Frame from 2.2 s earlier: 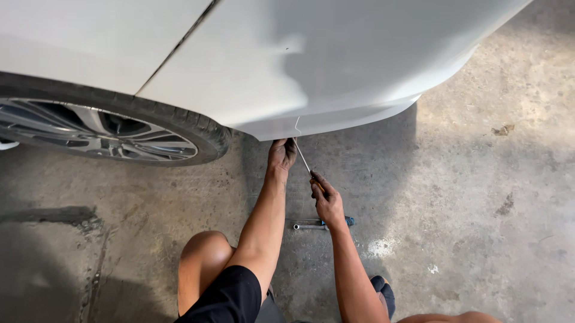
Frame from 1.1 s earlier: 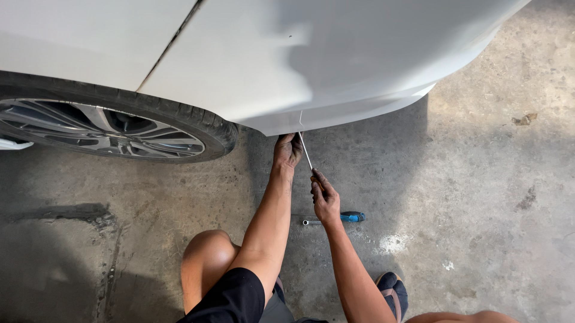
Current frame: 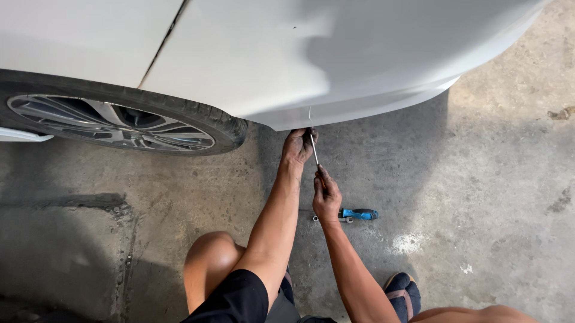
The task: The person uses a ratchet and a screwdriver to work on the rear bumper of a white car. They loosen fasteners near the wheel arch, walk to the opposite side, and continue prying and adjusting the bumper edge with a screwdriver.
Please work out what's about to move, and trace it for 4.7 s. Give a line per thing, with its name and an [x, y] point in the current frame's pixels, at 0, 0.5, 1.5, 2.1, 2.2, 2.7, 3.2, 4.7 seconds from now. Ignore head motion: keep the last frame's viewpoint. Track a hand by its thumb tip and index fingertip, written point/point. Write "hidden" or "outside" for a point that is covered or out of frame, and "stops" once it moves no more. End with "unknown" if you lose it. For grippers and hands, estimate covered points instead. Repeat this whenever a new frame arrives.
orange-handled screwdriver: [317, 163] [318, 145] [317, 171] stops
left hand: [307, 115]/[308, 115] [299, 107]/[302, 110] [307, 118]/[311, 119] [302, 119]/[306, 121] [303, 119]/[307, 121] [304, 118]/[307, 120] [305, 119]/[307, 120] [309, 117]/[308, 116]
right hand: [316, 172]/[320, 157] [319, 144]/[319, 133] [312, 172]/[315, 158] [310, 171]/[309, 159] [309, 171]/[308, 159] [309, 170]/[307, 160] [311, 170]/[307, 160] [310, 161]/[303, 158]

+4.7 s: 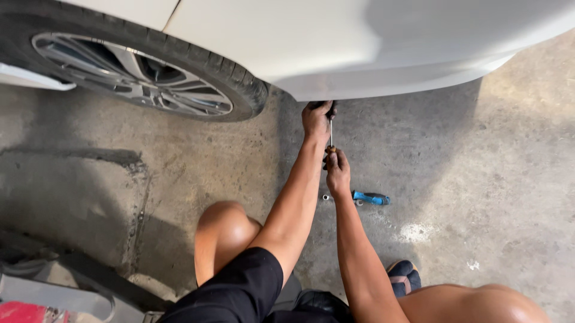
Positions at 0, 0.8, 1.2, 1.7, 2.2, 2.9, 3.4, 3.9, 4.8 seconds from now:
orange-handled screwdriver: [332, 145] [346, 148] [360, 167] [344, 181] [345, 180] [332, 190] [347, 164] [372, 154] [339, 148]
left hand: [332, 90]/[332, 90] [325, 90]/[332, 88] [326, 84]/[328, 73] [322, 84]/[323, 76] [320, 74]/[330, 77] [330, 77]/[331, 69] [335, 82]/[342, 72] [350, 86]/[358, 80] [334, 88]/[341, 96]
right hand: [329, 136]/[322, 133] [351, 162]/[346, 161] [361, 168]/[368, 172] [347, 185]/[354, 175] [346, 181]/[355, 173] [314, 176]/[336, 176] [343, 170]/[342, 166] [366, 171]/[373, 161] [337, 154]/[338, 149]

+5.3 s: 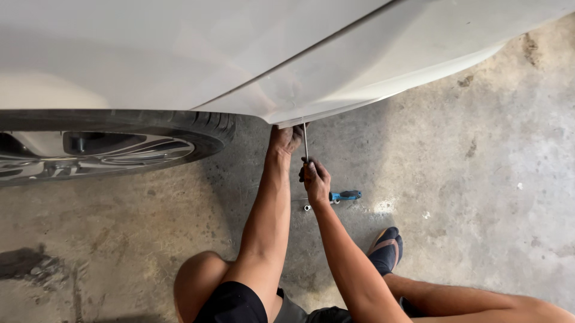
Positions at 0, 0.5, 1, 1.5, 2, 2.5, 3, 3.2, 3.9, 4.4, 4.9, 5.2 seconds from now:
orange-handled screwdriver: [306, 157] [306, 151] [309, 155] [314, 153] [321, 152] [313, 155] [316, 159] [321, 159] [313, 164] [316, 164] [317, 164] [311, 164]
left hand: [295, 106]/[300, 109] [300, 108]/[302, 114] [289, 110]/[291, 113] [286, 110]/[289, 113] [287, 104]/[289, 103] [288, 105]/[286, 100] [295, 108]/[296, 110] [301, 110]/[303, 115] [301, 112]/[303, 114] [301, 109]/[302, 107] [298, 108]/[302, 109] [292, 109]/[296, 110]
right hand: [309, 156]/[301, 153] [306, 145]/[294, 147] [310, 139]/[297, 142] [315, 144]/[306, 144] [326, 149]/[323, 149] [317, 157]/[314, 161] [320, 165]/[317, 172] [325, 164]/[324, 172] [314, 169]/[308, 176] [316, 169]/[309, 177] [318, 170]/[313, 178] [313, 171]/[310, 172]

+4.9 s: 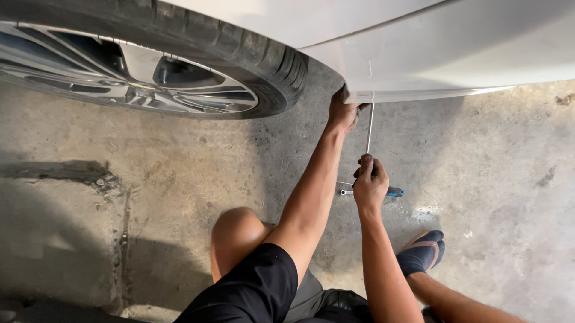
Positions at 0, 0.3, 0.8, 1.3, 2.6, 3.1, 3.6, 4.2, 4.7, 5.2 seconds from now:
orange-handled screwdriver: [368, 151] [362, 149] [359, 147] [360, 149] [360, 152] [358, 151] [356, 149] [352, 145] [367, 148] [363, 148]
right hand: [368, 157]/[360, 163] [363, 157]/[358, 157] [359, 157]/[353, 160] [361, 158]/[355, 161] [360, 159]/[357, 164] [358, 159]/[355, 162] [355, 157]/[351, 160] [351, 146]/[349, 149] [366, 155]/[362, 163] [361, 155]/[357, 159]

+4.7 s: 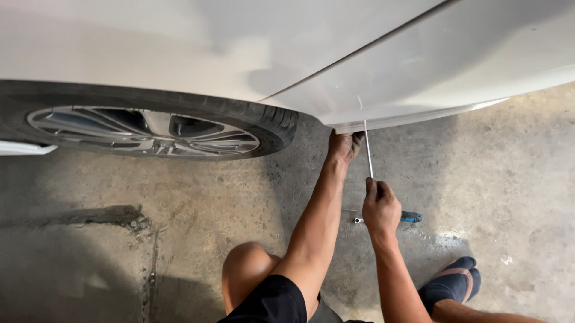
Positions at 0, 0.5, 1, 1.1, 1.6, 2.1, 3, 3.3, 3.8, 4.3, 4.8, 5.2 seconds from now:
orange-handled screwdriver: [371, 174] [367, 174] [386, 173] [387, 171] [412, 143] [384, 145] [397, 140] [402, 137] [412, 128] [402, 117] [404, 121] [408, 121]
left hand: [355, 117]/[359, 123] [361, 119]/[364, 126] [359, 118]/[360, 119] [358, 115]/[356, 114] [330, 113]/[331, 104] [283, 131]/[281, 124] [301, 132]/[295, 128] [310, 132]/[305, 126] [311, 128]/[311, 125] [300, 138]/[298, 138] [304, 132]/[306, 124] [309, 121]/[308, 114]
right hand: [370, 181]/[368, 189] [366, 181]/[364, 186] [383, 181]/[389, 175] [390, 186]/[396, 174] [435, 144]/[436, 141] [400, 145]/[397, 147] [400, 150]/[404, 149] [403, 146]/[407, 143] [412, 136]/[417, 135] [406, 116]/[409, 113] [426, 119]/[431, 111] [433, 114]/[432, 112]

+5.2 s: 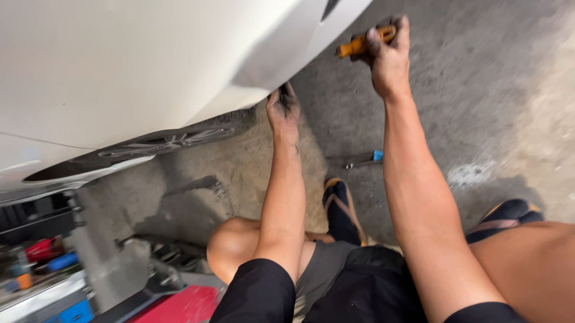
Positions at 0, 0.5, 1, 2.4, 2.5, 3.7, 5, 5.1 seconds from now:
orange-handled screwdriver: [342, 51] [343, 48] [345, 52] [343, 61] [341, 61] [342, 52] [339, 86] [339, 96]
left hand: [272, 84]/[270, 76] [282, 72]/[279, 63] [287, 69]/[288, 60] [285, 71]/[285, 61] [284, 70]/[284, 61] [286, 70]/[285, 60] [284, 67]/[287, 60] [287, 68]/[292, 63]
right hand: [372, 28]/[380, 20] [366, 17]/[373, 2] [370, 21]/[378, 14] [370, 33]/[377, 27] [369, 33]/[376, 27] [361, 28]/[370, 20] [350, 77]/[360, 77] [348, 96]/[349, 94]

